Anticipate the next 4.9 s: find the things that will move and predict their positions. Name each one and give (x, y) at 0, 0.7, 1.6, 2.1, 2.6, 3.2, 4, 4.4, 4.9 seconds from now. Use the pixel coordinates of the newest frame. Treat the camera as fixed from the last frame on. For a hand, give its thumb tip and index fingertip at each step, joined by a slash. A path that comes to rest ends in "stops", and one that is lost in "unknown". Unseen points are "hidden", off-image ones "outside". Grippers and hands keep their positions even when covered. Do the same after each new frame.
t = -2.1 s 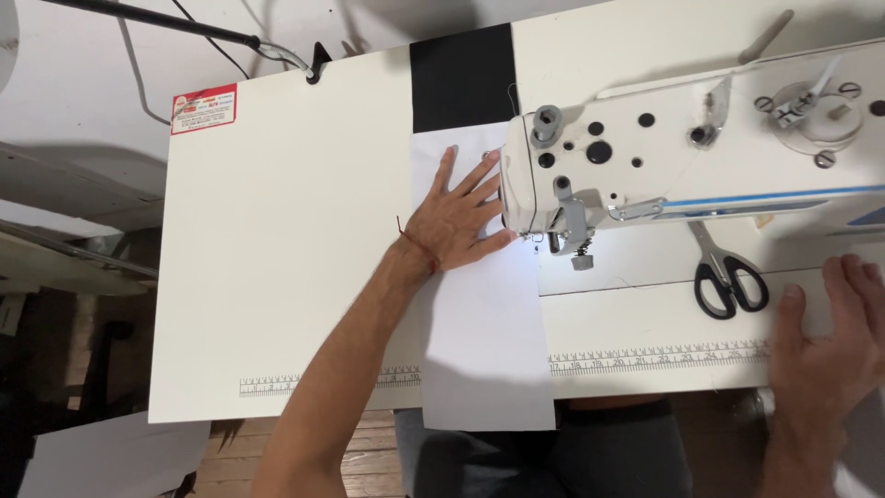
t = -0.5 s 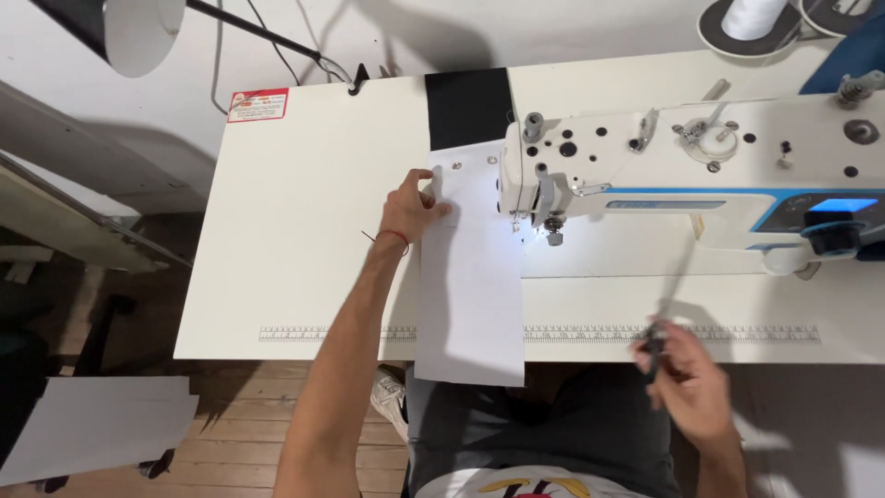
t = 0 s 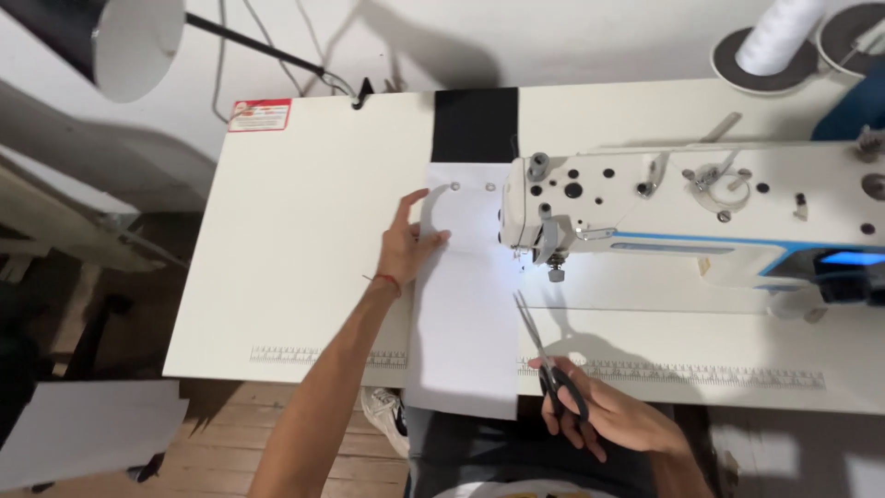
black-handled scissors: (549, 365) (464, 310) (439, 338) (438, 333) (466, 343) (502, 330) (462, 293) (446, 255) (442, 254)
black and white fabric strip with eyelets: (469, 228) (405, 240) (385, 243) (381, 245) (354, 238) (351, 236) (367, 234) (372, 236) (373, 239)
left hand: (444, 233)/(426, 193) (380, 266)/(359, 229) (354, 282)/(330, 246) (347, 285)/(323, 248) (403, 230)/(382, 201) (445, 275)/(454, 266) (412, 210)/(414, 194) (419, 208)/(416, 173) (419, 209)/(417, 177)
right hand: (556, 388)/(528, 364) (471, 313)/(452, 330) (452, 346)/(439, 387) (447, 342)/(426, 356) (482, 354)/(454, 370) (521, 339)/(487, 355) (466, 336)/(473, 305) (452, 294)/(465, 260) (442, 290)/(462, 261)

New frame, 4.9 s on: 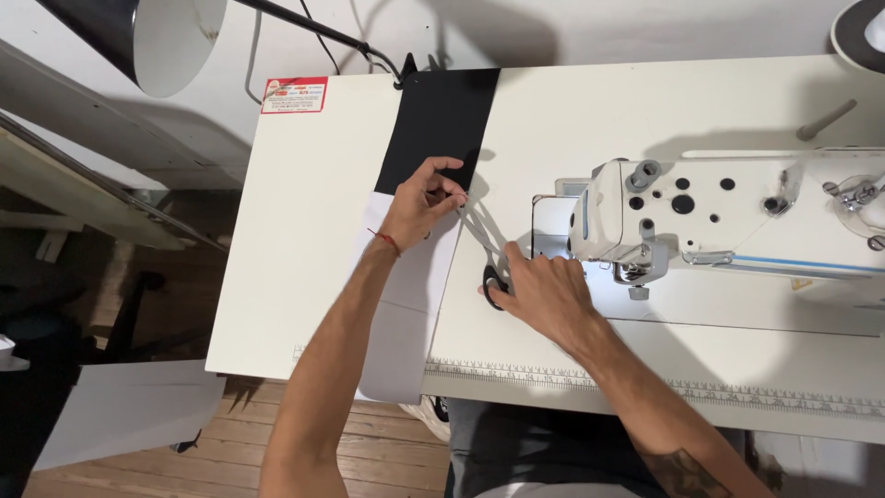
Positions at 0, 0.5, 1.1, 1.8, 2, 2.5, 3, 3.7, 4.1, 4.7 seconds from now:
black-handled scissors: (492, 255) (478, 249) (701, 369) (785, 322) stops
black and white fabric strip with eyelets: (413, 232) (416, 232) (407, 236) (410, 229) (409, 236) (340, 315) outside (494, 355) (495, 347) (511, 318)
left hand: (465, 203)/(463, 167) (467, 195)/(466, 165) (98, 355)/(78, 347) (376, 320)/(329, 278) (372, 330)/(337, 309) (238, 470)/(216, 439) outside (508, 190)/(528, 181) (542, 308)/(547, 252) (566, 274)/(559, 236)
right hand: (490, 293)/(510, 260) (481, 279)/(494, 248) (711, 400)/(702, 356) (646, 377)/(634, 333) (554, 397)/(534, 358) (338, 318)/(282, 284) outside (544, 424)/(547, 432) (551, 428)/(551, 412) (548, 426)/(545, 438)

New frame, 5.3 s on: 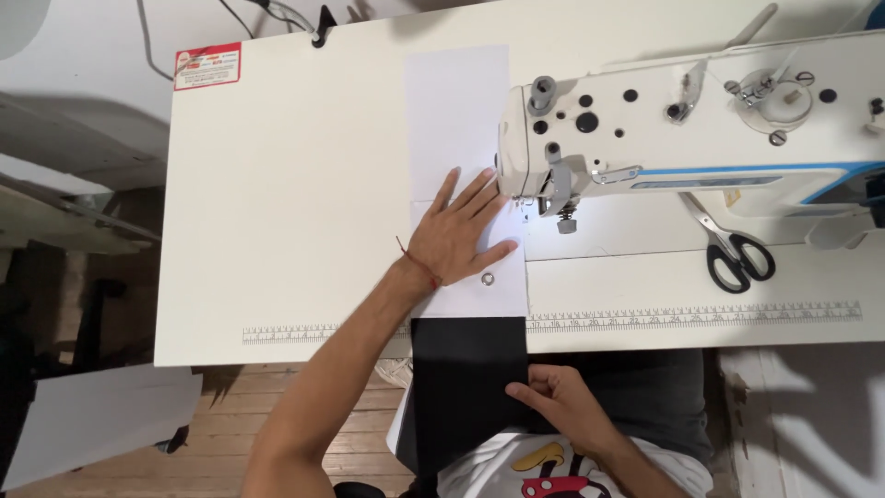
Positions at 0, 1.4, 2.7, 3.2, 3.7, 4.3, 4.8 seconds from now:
right hand: (507, 387)/(544, 400) (544, 366)/(549, 365) (582, 200)/(588, 192) (524, 209)/(546, 184) (527, 224)/(536, 201) (520, 206)/(539, 211) (522, 187)/(540, 168)

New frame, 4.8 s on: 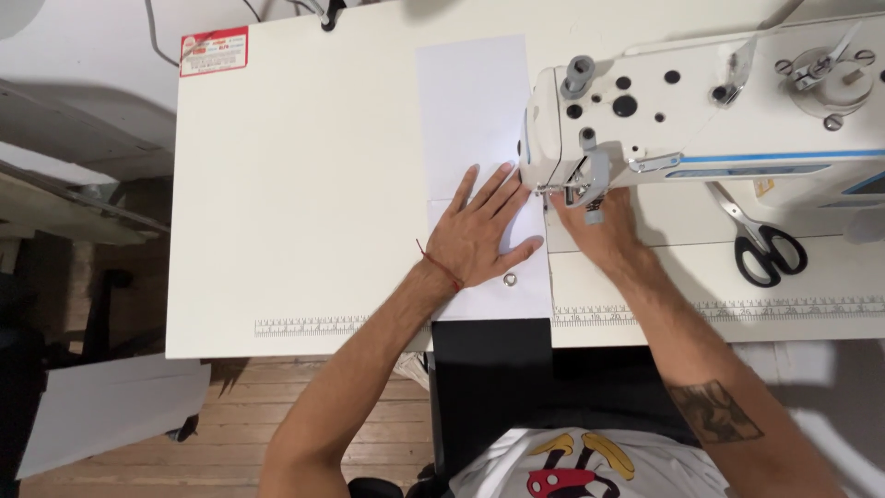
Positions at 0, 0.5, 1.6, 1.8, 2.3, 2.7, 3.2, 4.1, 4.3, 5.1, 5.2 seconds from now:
left hand: (541, 242)/(529, 187) (537, 243)/(526, 189) (539, 284)/(527, 200) (540, 294)/(527, 199) (539, 301)/(534, 221) (539, 303)/(529, 221) (537, 304)/(528, 219) (540, 302)/(531, 217) (538, 303)/(532, 218) (542, 297)/(535, 212) (540, 296)/(536, 210)
right hand: (544, 179)/(563, 160) (605, 205)/(610, 208) (773, 242)/(814, 229) (736, 289)/(767, 282) (524, 376)/(515, 374) (697, 324)/(686, 331) (782, 249)/(853, 221) (798, 247)/(821, 224) (794, 248)/(831, 225) (531, 386)/(533, 370) (530, 395)/(521, 381)

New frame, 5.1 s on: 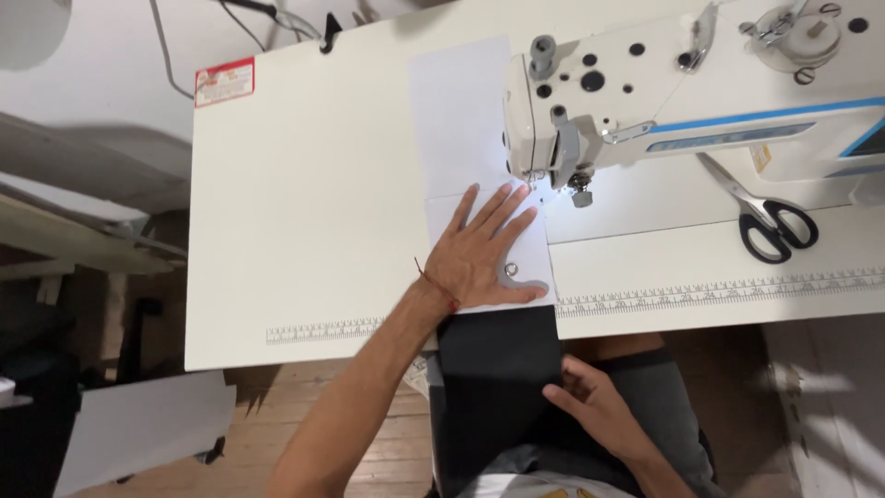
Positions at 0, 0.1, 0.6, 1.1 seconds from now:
right hand: (543, 384)/(544, 368) (541, 393)/(532, 379) (543, 433)/(562, 445) (539, 427)/(557, 436)

